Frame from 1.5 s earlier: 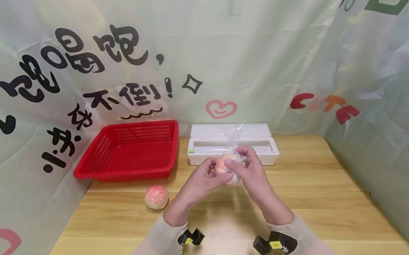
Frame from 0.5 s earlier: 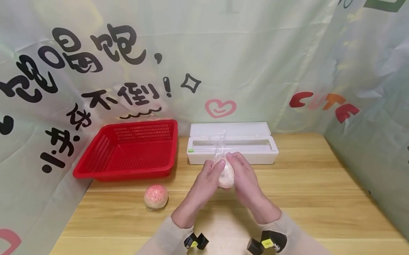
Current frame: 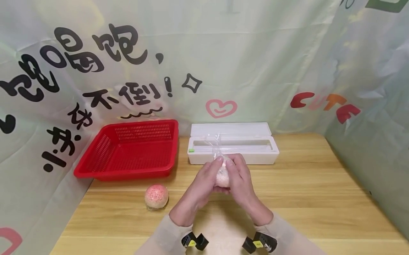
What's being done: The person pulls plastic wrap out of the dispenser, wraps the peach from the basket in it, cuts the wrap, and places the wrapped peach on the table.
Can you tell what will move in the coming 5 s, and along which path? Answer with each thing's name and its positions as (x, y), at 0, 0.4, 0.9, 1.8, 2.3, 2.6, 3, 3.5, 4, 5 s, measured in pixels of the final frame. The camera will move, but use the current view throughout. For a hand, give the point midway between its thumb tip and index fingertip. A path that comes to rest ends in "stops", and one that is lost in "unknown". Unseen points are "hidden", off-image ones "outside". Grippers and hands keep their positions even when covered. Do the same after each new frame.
pink and cream peach: (222, 173) (223, 172) (225, 169) (223, 168) (225, 173) (223, 171) (224, 166) (219, 157) (207, 152) (205, 153)
clear plastic wrap sheet: (219, 157) (221, 157) (223, 157) (220, 154) (223, 158) (221, 156) (223, 152) (228, 154) (225, 146) (223, 153)
left hand: (231, 163) (228, 161) (229, 171) (230, 161) (226, 163) (225, 161) (224, 156) (216, 151) (211, 150) (208, 155)
right hand: (228, 161) (234, 157) (231, 158) (228, 156) (232, 160) (229, 159) (233, 153) (237, 153) (258, 140) (251, 154)

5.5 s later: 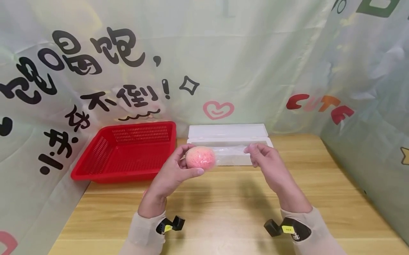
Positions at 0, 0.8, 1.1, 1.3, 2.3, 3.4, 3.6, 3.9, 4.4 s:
pink and cream peach: (201, 159) (203, 166) (199, 160) (201, 161) (219, 170) (226, 175) (226, 174) (227, 174) (220, 171)
clear plastic wrap sheet: (220, 154) (222, 161) (220, 155) (220, 156) (229, 165) (234, 167) (235, 167) (236, 167) (232, 165)
left hand: (204, 159) (206, 165) (203, 161) (204, 161) (224, 169) (234, 171) (235, 171) (236, 171) (228, 166)
right hand: (249, 152) (247, 158) (246, 148) (240, 155) (243, 151) (232, 156) (235, 155) (239, 154) (238, 157)

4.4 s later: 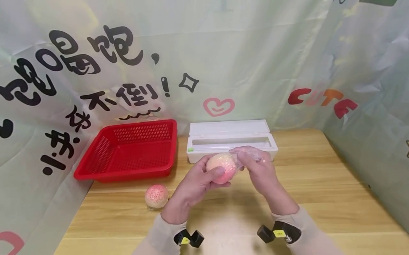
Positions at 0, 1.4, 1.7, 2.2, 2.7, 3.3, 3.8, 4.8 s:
pink and cream peach: (221, 168) (223, 178) (223, 179) (225, 172) (226, 172) (221, 172) (220, 174) (217, 161)
clear plastic wrap sheet: (234, 162) (229, 170) (227, 175) (225, 171) (226, 172) (221, 172) (220, 174) (217, 161)
left hand: (229, 163) (233, 175) (231, 181) (234, 170) (235, 167) (223, 157) (222, 156) (214, 152)
right hand: (239, 154) (233, 162) (224, 165) (224, 163) (231, 158) (221, 162) (222, 161) (223, 154)

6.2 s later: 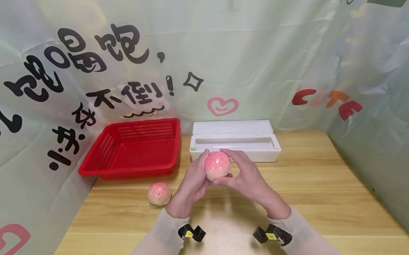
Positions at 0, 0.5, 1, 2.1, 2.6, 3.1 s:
pink and cream peach: (217, 166) (222, 161) (222, 162) (202, 185) (190, 185) hidden
clear plastic wrap sheet: (217, 166) (222, 161) (222, 162) (202, 185) (192, 185) hidden
left hand: (218, 152) (220, 152) (223, 158) (207, 183) (192, 180) unknown
right hand: (220, 167) (229, 159) (230, 159) (230, 182) (240, 179) unknown

